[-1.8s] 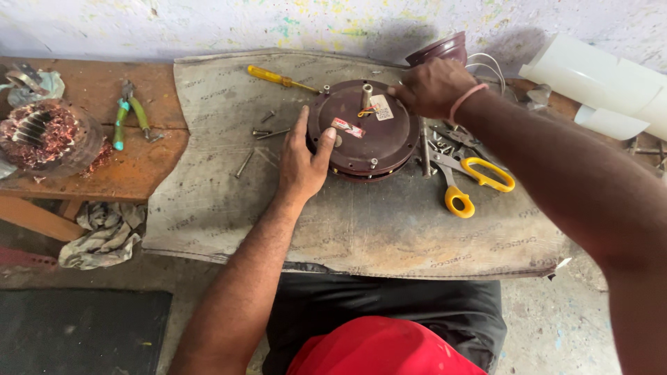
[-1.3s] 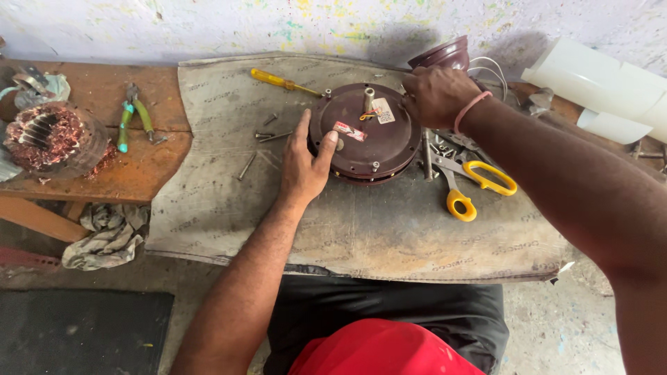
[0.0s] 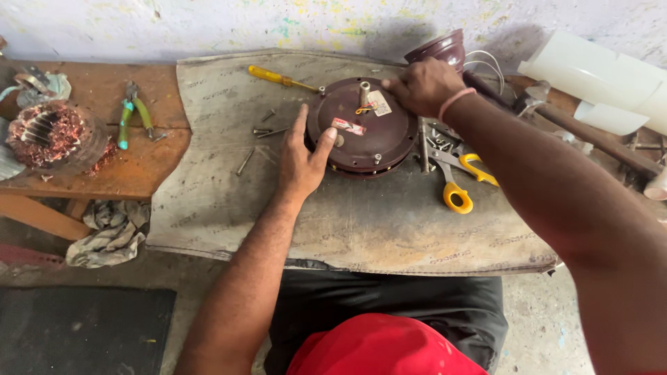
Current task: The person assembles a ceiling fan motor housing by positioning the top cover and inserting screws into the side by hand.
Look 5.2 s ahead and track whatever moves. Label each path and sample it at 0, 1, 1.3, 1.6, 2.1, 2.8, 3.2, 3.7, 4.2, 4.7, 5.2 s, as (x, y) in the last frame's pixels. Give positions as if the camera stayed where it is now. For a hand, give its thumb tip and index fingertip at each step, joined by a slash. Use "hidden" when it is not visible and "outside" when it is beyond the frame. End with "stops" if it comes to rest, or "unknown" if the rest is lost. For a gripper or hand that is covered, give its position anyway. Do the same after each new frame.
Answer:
left hand: (333, 132)/(305, 106) (348, 176)/(313, 90) (349, 174)/(311, 88) (350, 171)/(312, 90) (350, 168)/(314, 94) (347, 174)/(316, 95) (371, 157)/(378, 136) (389, 169)/(389, 137) (384, 167)/(411, 143) (382, 163)/(391, 129) (403, 168)/(412, 130)
right hand: (385, 82)/(406, 95) (401, 168)/(395, 86) (401, 166)/(404, 82) (404, 161)/(407, 80) (409, 156)/(409, 84) (405, 162)/(406, 89) (425, 109)/(424, 89) (425, 112)/(425, 92) (424, 112)/(424, 95) stops

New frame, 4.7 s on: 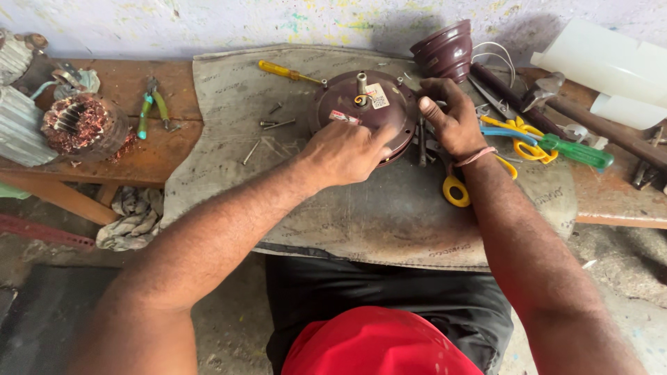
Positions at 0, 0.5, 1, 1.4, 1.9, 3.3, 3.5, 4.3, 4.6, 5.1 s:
silver bolt: (324, 83) (324, 83) (324, 83) (349, 72) stops
silver bolt: (400, 80) (400, 80) (400, 80) (409, 104) (409, 104) (404, 105) stops
left hand: (379, 156)/(387, 120) (392, 160)/(399, 121) (373, 152)/(384, 139) (346, 143)/(334, 134) (343, 153)/(320, 135) (329, 150)/(323, 146) (335, 151)/(321, 145) (333, 148)/(321, 147) (329, 151)/(325, 139) (331, 150)/(327, 144)
right hand: (419, 102)/(424, 84) (417, 103)/(421, 87) (417, 106)/(418, 96) (413, 110)/(417, 95) (413, 110)/(418, 94) (410, 113)/(403, 100) (401, 110)/(407, 106) (404, 109)/(408, 96) (406, 111)/(405, 106) (406, 110)/(401, 105)

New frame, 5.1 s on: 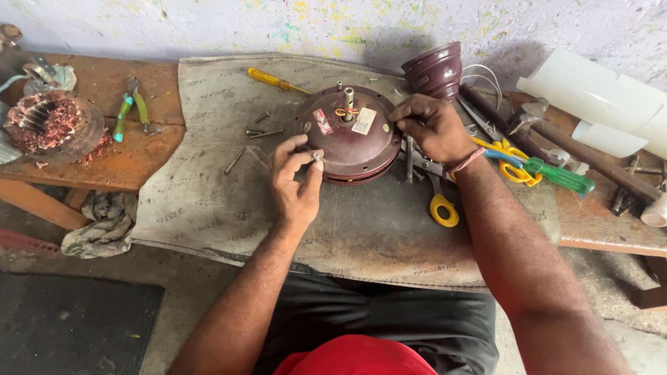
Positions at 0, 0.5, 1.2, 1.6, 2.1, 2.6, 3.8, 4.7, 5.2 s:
right hand: (397, 127)/(393, 121) (400, 128)/(392, 121) (391, 128)/(398, 113) (391, 130)/(400, 114) (399, 128)/(403, 110) (405, 129)/(404, 108) (403, 127)/(401, 100) (405, 131)/(400, 106) (399, 131)/(392, 122)

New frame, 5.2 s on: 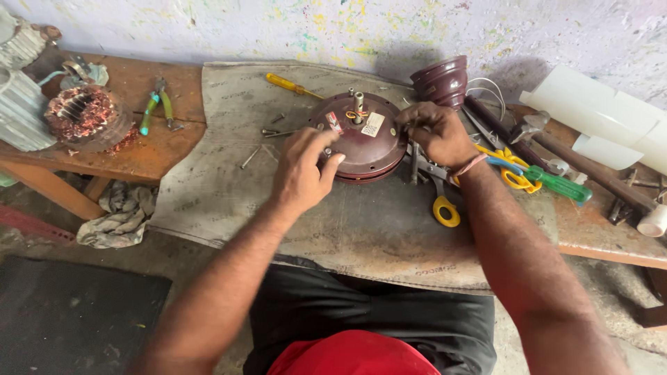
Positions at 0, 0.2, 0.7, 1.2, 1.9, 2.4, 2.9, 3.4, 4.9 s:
maroon fan motor housing: (357, 133) (358, 135) (357, 135) (361, 122) (366, 107) (365, 106) (365, 106) (367, 108) (361, 106)
silver bolt: (327, 152) (331, 153) (330, 148) (330, 143) hidden hidden hidden hidden (325, 120)
silver bolt: (352, 92) (352, 92) (352, 92) (361, 78) (373, 62) stops
silver bolt: hidden hidden hidden (408, 120) (411, 112) (414, 107) (414, 105) hidden (412, 110)
left hand: (340, 156)/(334, 139) (335, 160)/(329, 153) (340, 163)/(335, 134) (352, 171)/(316, 109) (333, 112)/(349, 101) (328, 120)/(352, 101) (325, 119)/(351, 104) (335, 117)/(340, 105) (341, 128)/(317, 98)
right hand: (407, 132)/(401, 123) (402, 124)/(423, 122) (400, 125)/(416, 120) (395, 140)/(404, 113) (415, 109)/(404, 109) (411, 110)/(405, 112) (410, 110)/(405, 105) (403, 107)/(414, 97) (400, 120)/(418, 112)

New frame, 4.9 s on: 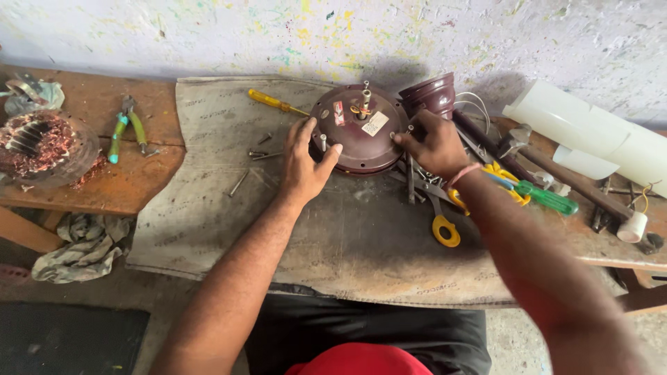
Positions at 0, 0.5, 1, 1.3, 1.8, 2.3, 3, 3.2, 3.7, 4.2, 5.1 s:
silver bolt: (323, 142) (323, 142) (323, 142) (323, 142) (323, 142) (323, 142) (323, 142) (323, 142) (323, 142) (321, 143) (339, 160)
left hand: (338, 148)/(312, 117) (336, 149)/(316, 119) (335, 151)/(315, 119) (334, 150)/(315, 120) (334, 151)/(314, 121) (335, 150)/(315, 120) (335, 150)/(315, 120) (336, 150)/(316, 121) (314, 110)/(323, 101) (358, 89)/(367, 78) (350, 94)/(352, 90)
right hand: (398, 140)/(415, 132) (404, 140)/(410, 119) (400, 140)/(415, 113) (397, 144)/(412, 113) (395, 140)/(410, 122) (397, 142)/(410, 132) (402, 139)/(401, 133) (398, 140)/(412, 128) (398, 142)/(409, 129) (396, 140)/(407, 133) (400, 131)/(406, 125)

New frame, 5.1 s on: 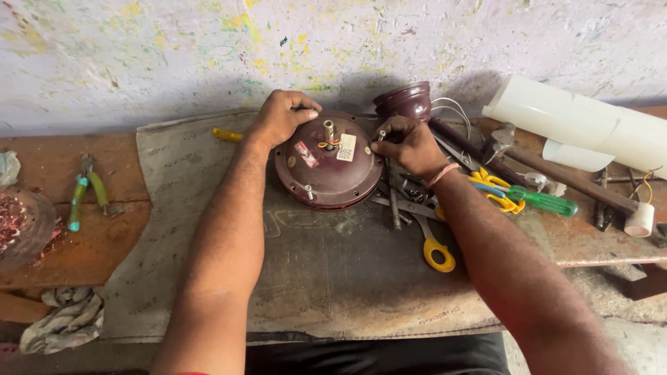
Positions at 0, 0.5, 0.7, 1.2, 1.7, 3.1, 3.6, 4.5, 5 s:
left hand: (315, 115)/(317, 110) (314, 115)/(312, 110) (316, 115)/(315, 106) (312, 116)/(315, 111) (309, 117)/(313, 112) (310, 120)/(313, 114) (310, 119)/(311, 113) (309, 117)/(306, 113) (311, 119)/(303, 114)

